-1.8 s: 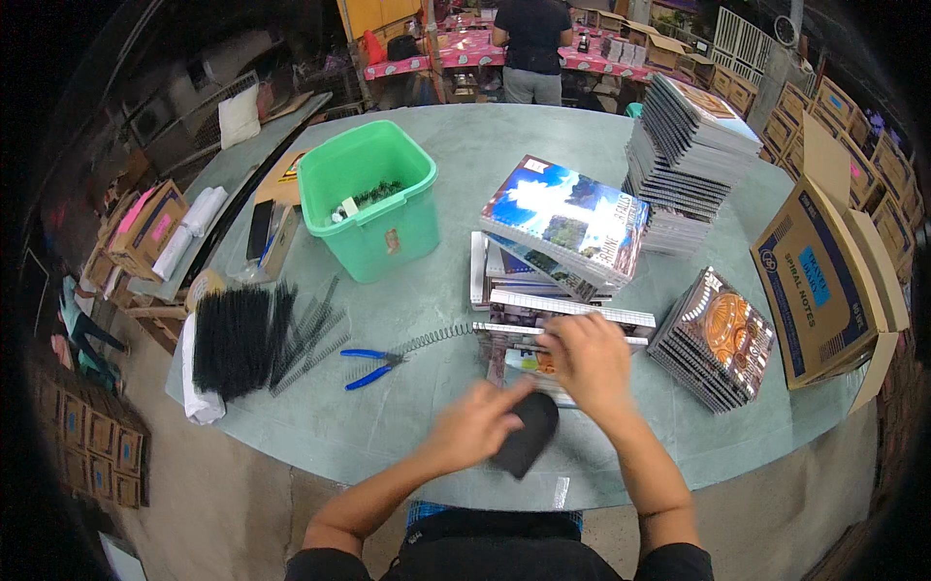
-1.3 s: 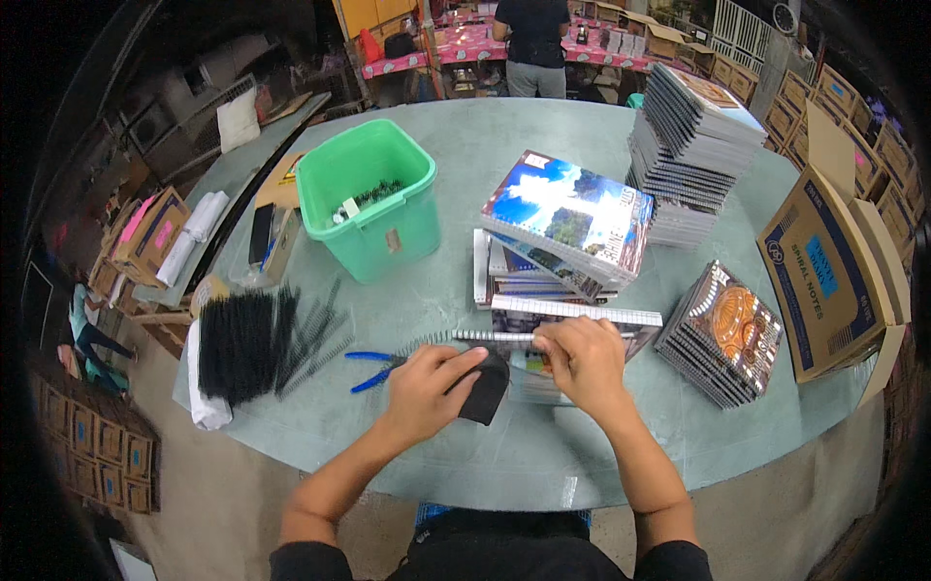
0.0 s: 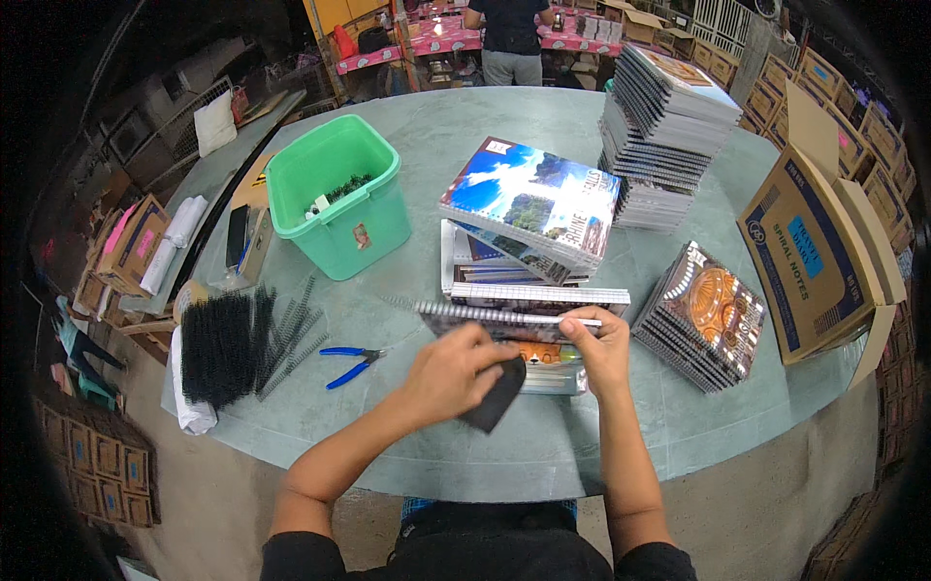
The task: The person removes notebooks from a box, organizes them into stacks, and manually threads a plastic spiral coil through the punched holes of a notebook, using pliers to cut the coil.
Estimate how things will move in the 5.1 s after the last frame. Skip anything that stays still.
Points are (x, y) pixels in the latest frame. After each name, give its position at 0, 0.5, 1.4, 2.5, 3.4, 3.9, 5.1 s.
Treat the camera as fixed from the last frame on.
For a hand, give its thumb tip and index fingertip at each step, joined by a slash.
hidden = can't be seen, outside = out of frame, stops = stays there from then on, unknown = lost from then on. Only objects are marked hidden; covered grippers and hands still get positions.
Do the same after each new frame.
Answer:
blue-handled cutting pliers: (355, 362) (355, 362) (355, 362) (355, 362) (372, 361) (415, 331) (408, 360)
black rubber pad: (495, 392) (503, 307) (556, 327) (539, 446) stops
waterfall-cover notebook: (505, 325) (546, 327) (592, 326) (486, 331) (533, 335) stops
black plastic spiral coil: (463, 311) (454, 314) (438, 321) (486, 320) (465, 327) (497, 316) (517, 333)
left hand: (487, 351)/(498, 327) (471, 304)/(467, 269) (540, 324)/(539, 296) (585, 351)/(592, 330) (361, 380)/(360, 351) (418, 356)/(421, 341) (410, 354)/(432, 359)
right hand: (560, 323)/(561, 319) (563, 321)/(562, 320) (605, 315)/(561, 323) (573, 340)/(567, 328) (436, 333)/(429, 310) (436, 306)/(419, 286) (434, 318)/(439, 302)

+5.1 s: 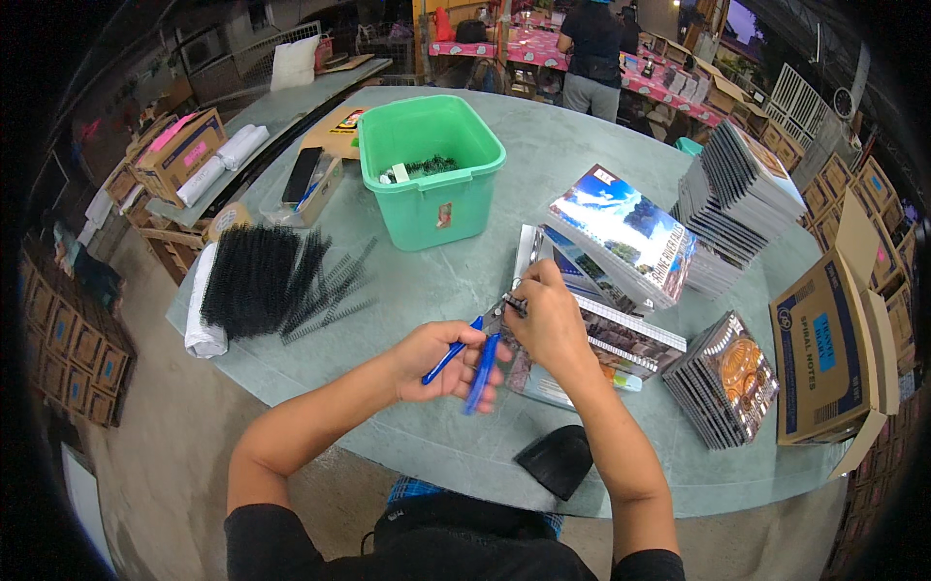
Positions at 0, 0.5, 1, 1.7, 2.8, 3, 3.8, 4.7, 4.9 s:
blue-handled cutting pliers: (479, 344) (471, 267) (437, 174) (447, 324) (436, 346) stops
waterfall-cover notebook: (599, 346) (599, 353) (621, 326) (748, 379) (742, 373) stops
waterfall-cover notebook: (623, 328) (623, 328) (623, 328) (623, 328) (623, 328) (623, 328) (592, 349) (608, 345) (608, 339)
black plastic spiral coil: (596, 344) (591, 345) hidden hidden (723, 400) (723, 400) hidden hidden hidden
black plastic spiral coil: hidden hidden hidden hidden hidden (324, 295) (464, 288) (489, 316) (477, 307)
left hand: (479, 339)/(495, 350) (498, 291)/(491, 289) (426, 181)/(416, 167) (431, 335)/(426, 313) (312, 325)/(304, 313) (308, 323)/(301, 311) (464, 302)/(466, 286) (501, 318)/(497, 305) (492, 318)/(486, 307)
right hand: (510, 312)/(518, 298) (501, 327)/(500, 309) (668, 360)/(675, 344) (723, 344)/(739, 337) (662, 384)/(663, 377) (687, 376)/(694, 362) (544, 360)/(537, 340) (521, 324)/(531, 316) (522, 315)/(528, 303)

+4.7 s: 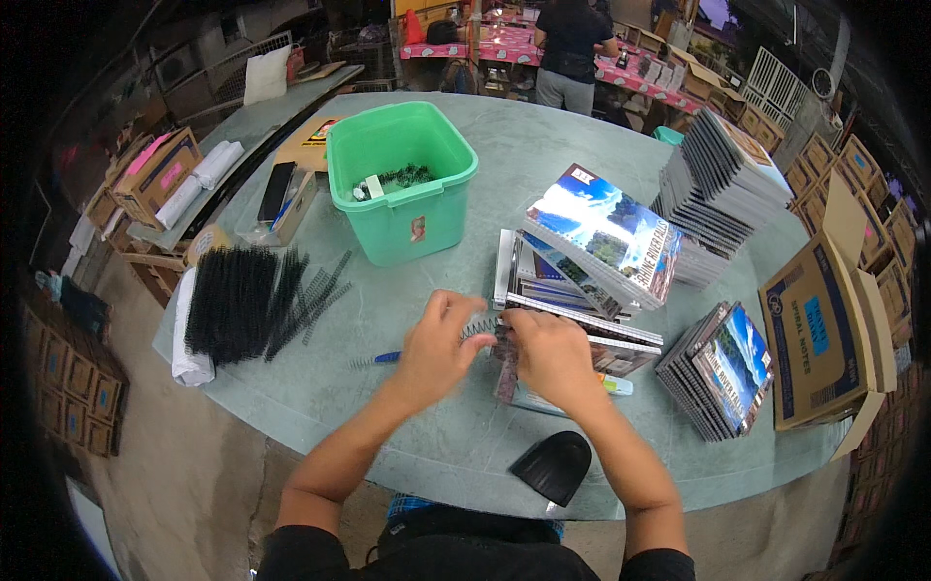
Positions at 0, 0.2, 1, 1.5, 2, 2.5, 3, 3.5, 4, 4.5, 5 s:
black rubber pad: (553, 466) (553, 466) (498, 382) (514, 421) (483, 369) (487, 353) (494, 333) (532, 389) (546, 401) (580, 365) (535, 446)
waterfall-cover notebook: (594, 352) (593, 347) (554, 350) (567, 338) (549, 333) (546, 350) (545, 346) (532, 335) (528, 337) (488, 325) (496, 343)
black plastic spiral coil: (468, 331) (456, 322) (479, 320) (491, 293) (446, 302) (429, 292) (463, 304) (496, 316) (500, 318) (485, 313) (504, 334)
left hand: (481, 332)/(476, 319) (473, 333)/(466, 321) (487, 363)/(498, 343) (526, 404)/(544, 353) (473, 370)/(488, 333) (482, 349)/(495, 325) (477, 310)/(484, 279) (520, 358)/(528, 340) (545, 375)/(564, 357) (567, 355)/(578, 329) (578, 383)/(598, 363)
right hand: (503, 337)/(512, 327) (503, 327)/(508, 314) (578, 346)/(581, 343) (623, 352)/(630, 349) (602, 335)/(603, 325) (591, 353)/(591, 342) (583, 350)/(581, 340) (586, 348)/(586, 337) (628, 340)/(585, 340) (621, 340)/(579, 340) (577, 362)/(573, 347)

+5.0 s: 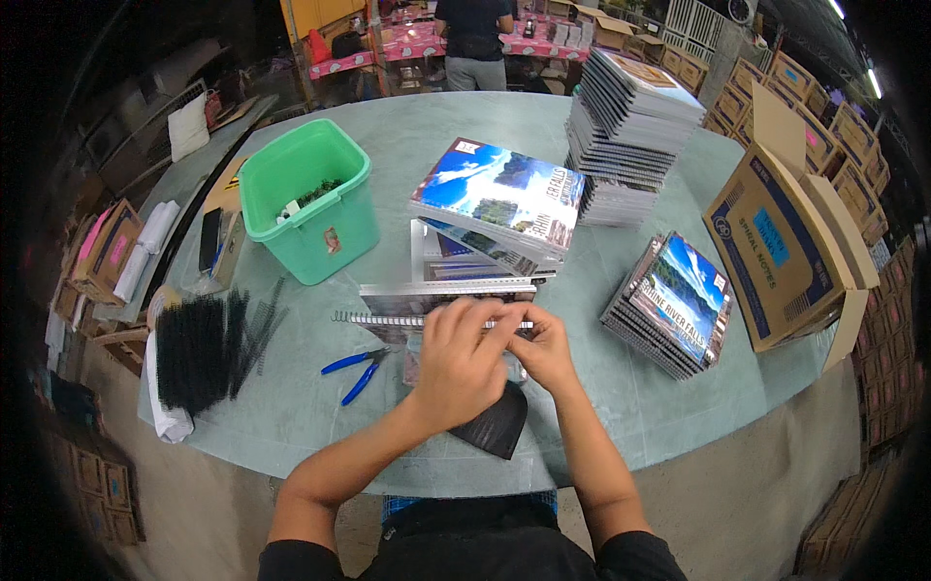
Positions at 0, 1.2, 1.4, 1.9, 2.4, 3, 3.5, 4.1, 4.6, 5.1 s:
blue-handled cutting pliers: (362, 367) (353, 369) (341, 351) (330, 345) (320, 347) (277, 319) (256, 196) (272, 282) (313, 339) (333, 358)
waterfall-cover notebook: (415, 331) (430, 323) (433, 315) (429, 321) (435, 322) (443, 327) (443, 330) (683, 281) (684, 294) (680, 281)
black plastic spiral coil: (415, 321) (430, 311) (455, 298) (450, 304) (457, 308) (454, 315) (462, 334) (652, 344) (658, 332) hidden
left hand: (499, 352)/(512, 327) (351, 391)/(352, 358) (360, 375)/(355, 351) (360, 355)/(363, 337) (358, 354)/(354, 353) (343, 328)/(342, 327) (288, 212)/(281, 203) (278, 290)/(264, 268) (314, 348)/(299, 329) (343, 368)/(324, 348)
right hand: (499, 331)/(492, 317) (384, 323)/(380, 300) (373, 304)/(360, 287) (375, 311)/(346, 307) (376, 315)/(363, 303) (371, 336)/(364, 321) (389, 359)/(376, 345) (738, 307)/(722, 286) (697, 300)/(707, 283) (681, 288)/(694, 269)

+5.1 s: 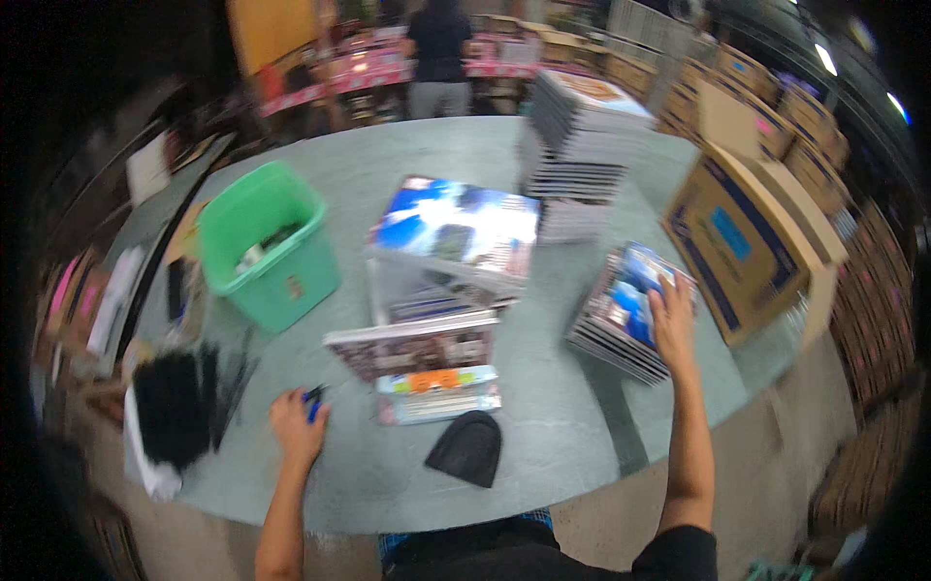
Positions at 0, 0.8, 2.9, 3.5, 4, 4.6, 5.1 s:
blue-handled cutting pliers: (313, 402) (278, 417) stops
black rubber pad: (467, 449) (467, 449) (503, 453) (355, 410) (342, 421) (425, 476) (348, 412)
waterfall-cover notebook: (413, 347) (401, 358) (391, 363) (407, 348) (392, 355) stops
black plastic spiral coil: hidden (202, 367) (309, 354) (327, 360) (312, 342) (307, 343) (313, 359)
left hand: (322, 409)/(301, 391) (219, 377)/(217, 374) (505, 446)/(500, 412) (335, 396)/(329, 366) (325, 396)/(320, 372) (420, 452)/(427, 429) (338, 392)/(338, 371)
right hand: (647, 301)/(657, 280) (370, 348)/(361, 336) (381, 352)/(376, 340) (460, 335)/(461, 316) (454, 330)/(459, 340) (448, 332)/(451, 338) (438, 321)/(439, 317)

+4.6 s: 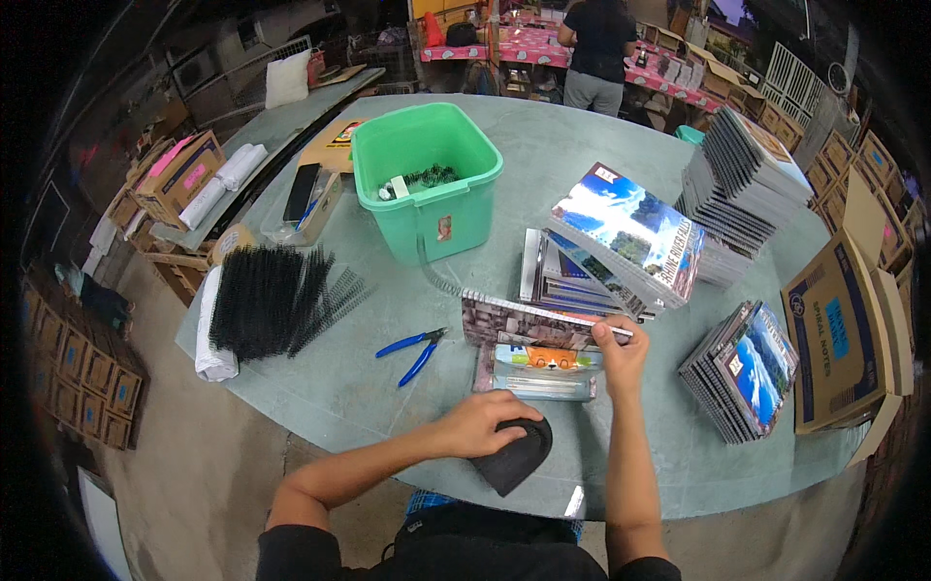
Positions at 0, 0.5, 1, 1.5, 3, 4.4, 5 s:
black rubber pad: (514, 453) (482, 369) (482, 339) (495, 366) (532, 299) (543, 439) (543, 439)
waterfall-cover notebook: (538, 324) (535, 322) (548, 325) (540, 321) (572, 332) (489, 323) (532, 329)
black plastic spiral coil: (448, 286) (453, 304) (450, 300) (446, 295) hidden (492, 309) (522, 319)
left hand: (516, 428)/(533, 408) (471, 345)/(482, 325) (464, 314)/(465, 286) (481, 335)/(492, 314) (539, 334)/(551, 311) (587, 339)/(597, 319) (418, 364)/(419, 332)
right hand: (596, 324)/(592, 330) (587, 310)/(586, 306) (590, 317)/(589, 315) (582, 322)/(580, 322) (602, 313)/(566, 316) (578, 337)/(572, 330) (586, 336)/(596, 309)

